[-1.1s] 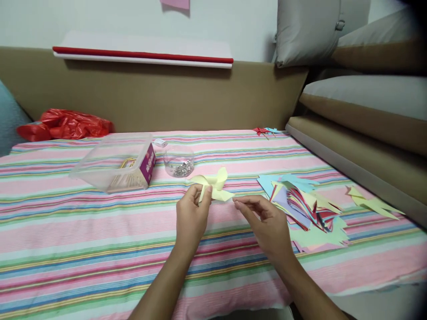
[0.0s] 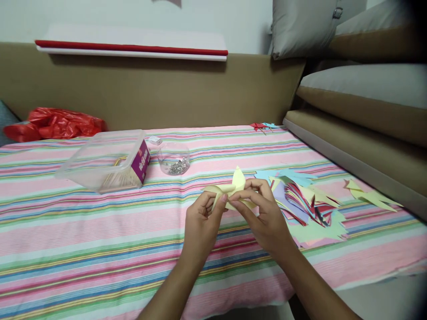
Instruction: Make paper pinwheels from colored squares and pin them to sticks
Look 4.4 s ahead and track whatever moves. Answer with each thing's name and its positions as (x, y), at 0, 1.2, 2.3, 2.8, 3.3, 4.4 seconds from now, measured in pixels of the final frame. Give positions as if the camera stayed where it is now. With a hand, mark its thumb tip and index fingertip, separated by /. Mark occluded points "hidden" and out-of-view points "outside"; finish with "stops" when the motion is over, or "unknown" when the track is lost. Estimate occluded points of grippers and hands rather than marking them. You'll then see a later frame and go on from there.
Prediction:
yellow paper pinwheel: (230, 190) (231, 190) (214, 168) (225, 159) (223, 161) (219, 160)
thin wooden stick: hidden hidden hidden hidden (102, 159) (193, 190)
metal thumbtack: (228, 198) (233, 197) (214, 169) (225, 160) (224, 162) (220, 166)
left hand: (229, 196)/(230, 203) (231, 201)/(233, 201) (119, 152)/(120, 156) (129, 146)/(123, 147) (124, 129)/(118, 132) (199, 194)/(207, 192)
right hand: (235, 199)/(230, 202) (236, 198)/(238, 197) (216, 165)/(224, 157) (230, 155)/(226, 150) (227, 156)/(223, 150) (221, 163)/(223, 152)

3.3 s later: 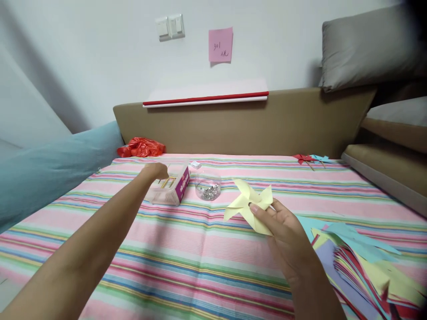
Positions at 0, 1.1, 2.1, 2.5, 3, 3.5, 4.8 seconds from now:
yellow paper pinwheel: (250, 204) (256, 201) (227, 230) (227, 229) (230, 221) (240, 206) (213, 182)
thin wooden stick: (162, 179) (229, 219) (209, 242) (209, 242) hidden hidden (215, 203)
metal thumbtack: (250, 204) (241, 216) hidden hidden hidden (210, 213) (205, 185)
left hand: (179, 159)/(174, 160) (222, 231)/(230, 232) (209, 234)/(222, 223) (209, 233)/(223, 221) (207, 231)/(217, 223) (206, 227)/(215, 228) (208, 214)/(212, 212)
right hand: (253, 203)/(253, 191) (241, 215)/(247, 202) (216, 246)/(208, 255) (216, 243)/(209, 253) (219, 238)/(218, 243) (223, 224)/(217, 211) (206, 229)/(205, 242)

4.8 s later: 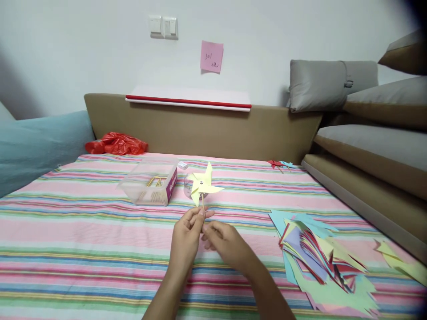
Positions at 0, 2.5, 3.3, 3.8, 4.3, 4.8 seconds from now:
yellow paper pinwheel: (202, 183) (267, 164) stops
light blue pinwheel paper: (300, 222) (300, 222) (308, 223) (354, 195) (214, 209) (215, 208)
thin wooden stick: (203, 204) (269, 170) stops
left hand: (207, 209)/(208, 208) outside outside outside (215, 211)/(216, 207) (213, 209)/(211, 204)
right hand: (204, 223)/(202, 237) (303, 222)/(310, 218) (313, 220)/(316, 239) (380, 200)/(344, 192) (232, 207)/(222, 207) (225, 231)/(219, 215)

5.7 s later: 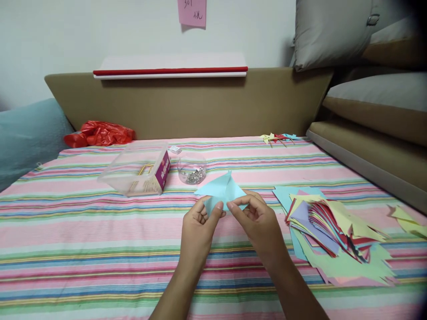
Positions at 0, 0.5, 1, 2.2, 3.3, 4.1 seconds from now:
light blue pinwheel paper: (222, 193) (222, 193) (229, 204) (210, 196) (223, 197) (225, 199)
left hand: (225, 202)/(223, 201) (225, 203)/(221, 201) (229, 210)/(223, 199) (209, 196)/(208, 201) (224, 203)/(224, 210) (224, 203)/(217, 214)
right hand: (229, 203)/(231, 207) (228, 205)/(230, 211) (235, 207)/(228, 201) (226, 211)/(231, 185) (227, 204)/(230, 208) (244, 194)/(250, 187)

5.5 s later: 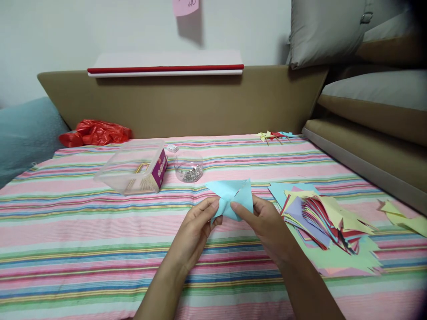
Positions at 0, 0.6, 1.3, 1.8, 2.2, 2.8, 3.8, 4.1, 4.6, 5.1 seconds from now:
light blue pinwheel paper: (231, 198) (224, 195) (208, 193) (217, 193) (219, 193) (220, 193) (232, 195) (227, 193) (204, 193) (213, 195)
left hand: (220, 201)/(227, 204) (221, 201)/(222, 204) (207, 195)/(205, 200) (218, 199)/(214, 210) (220, 200)/(210, 215) (220, 201)/(209, 217) (225, 205)/(222, 195) (224, 203)/(221, 201) (202, 193)/(203, 197) (214, 198)/(212, 204)
right hand: (232, 201)/(226, 197) (225, 199)/(220, 196) (216, 211)/(212, 212) (223, 202)/(224, 205) (223, 202)/(225, 206) (224, 200)/(225, 205) (232, 198)/(228, 195) (227, 198)/(224, 195) (224, 202)/(234, 178) (223, 203)/(221, 207)

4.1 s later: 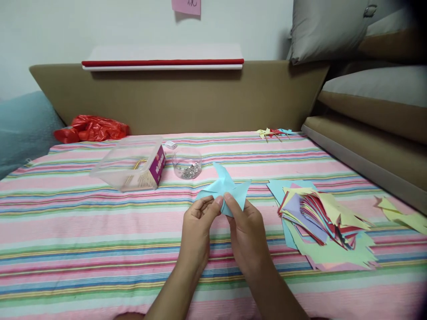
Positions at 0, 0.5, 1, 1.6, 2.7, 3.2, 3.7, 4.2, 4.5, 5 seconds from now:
light blue pinwheel paper: (225, 189) (202, 189) (211, 191) (217, 192) (210, 193) (217, 201) (202, 206) (177, 197) (177, 195) (172, 188)
left hand: (222, 199)/(220, 197) (200, 190)/(201, 194) (212, 195)/(210, 201) (219, 197)/(217, 207) (211, 195)/(208, 203) (216, 198)/(213, 210) (196, 203)/(202, 214) (169, 192)/(187, 199) (168, 191)/(186, 197) (167, 186)/(177, 196)
right hand: (225, 195)/(222, 192) (222, 199)/(232, 174) (222, 199)/(219, 203) (220, 198)/(229, 204) (220, 206)/(222, 205) (254, 186)/(247, 184) (212, 169)/(213, 182) (175, 168)/(179, 167) (177, 170)/(180, 168) (192, 161)/(196, 163)

